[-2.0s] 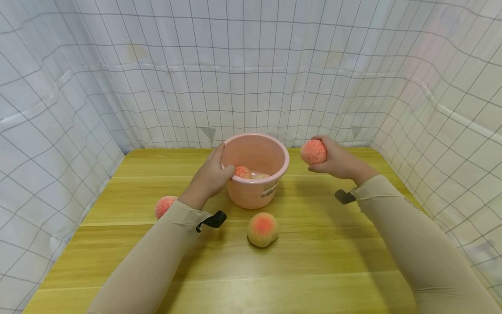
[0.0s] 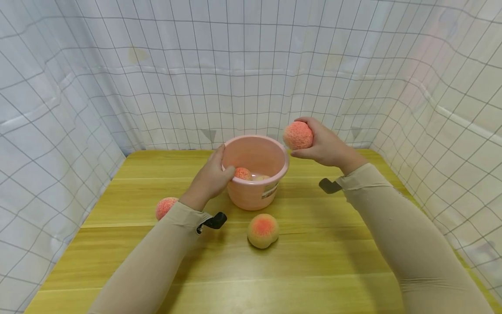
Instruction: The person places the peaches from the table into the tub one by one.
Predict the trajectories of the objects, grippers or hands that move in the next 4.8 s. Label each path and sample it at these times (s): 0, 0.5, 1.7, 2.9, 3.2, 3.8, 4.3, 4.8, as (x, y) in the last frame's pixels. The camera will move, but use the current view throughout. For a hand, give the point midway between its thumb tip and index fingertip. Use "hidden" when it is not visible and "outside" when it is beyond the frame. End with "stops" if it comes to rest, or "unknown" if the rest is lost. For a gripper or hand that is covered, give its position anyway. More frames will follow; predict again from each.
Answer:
red speckled peach: (298, 136) (289, 136) (269, 139) (262, 141) (261, 142) (253, 176) stops
right hand: (285, 139) (276, 139) (257, 142) (249, 144) (249, 144) (248, 141) (249, 143) (254, 152)

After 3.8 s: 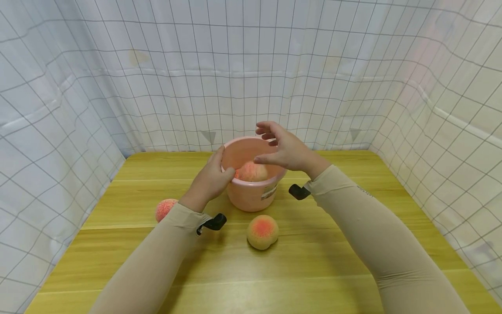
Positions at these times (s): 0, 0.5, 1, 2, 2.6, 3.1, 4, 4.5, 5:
right hand: (247, 142) (249, 144) (254, 154) (272, 200) (270, 224) (265, 226) (257, 229) (255, 229) (253, 231)

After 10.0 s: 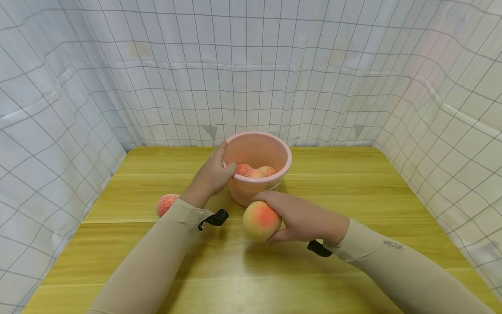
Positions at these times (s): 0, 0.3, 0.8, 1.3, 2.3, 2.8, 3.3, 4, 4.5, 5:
yellow peach with red blush: (261, 221) (262, 211) (263, 195) (265, 177) (263, 149) (264, 141) stops
right hand: (251, 224) (250, 214) (252, 199) (253, 182) (252, 153) (253, 145) (252, 143) unknown

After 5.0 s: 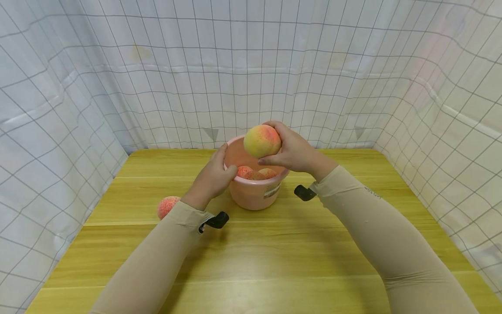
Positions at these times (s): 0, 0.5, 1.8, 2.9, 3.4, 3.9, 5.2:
yellow peach with red blush: (262, 141) (255, 159) stops
left hand: (223, 153) (223, 153) (223, 153) (223, 153) (226, 151) (206, 164) (168, 201)
right hand: (252, 145) (252, 143) (260, 144) (269, 152) stops

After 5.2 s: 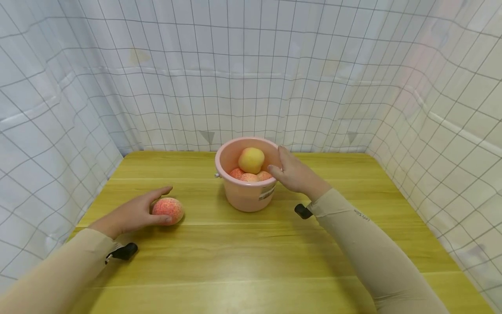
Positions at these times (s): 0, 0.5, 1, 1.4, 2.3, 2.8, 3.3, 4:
red speckled peach: (168, 211) (168, 211) (168, 211) (168, 211) (168, 211) (167, 209) (167, 203) (170, 190)
left hand: (164, 202) (165, 205) (167, 211) (168, 213) (167, 214) (166, 211) (167, 204) (170, 192)

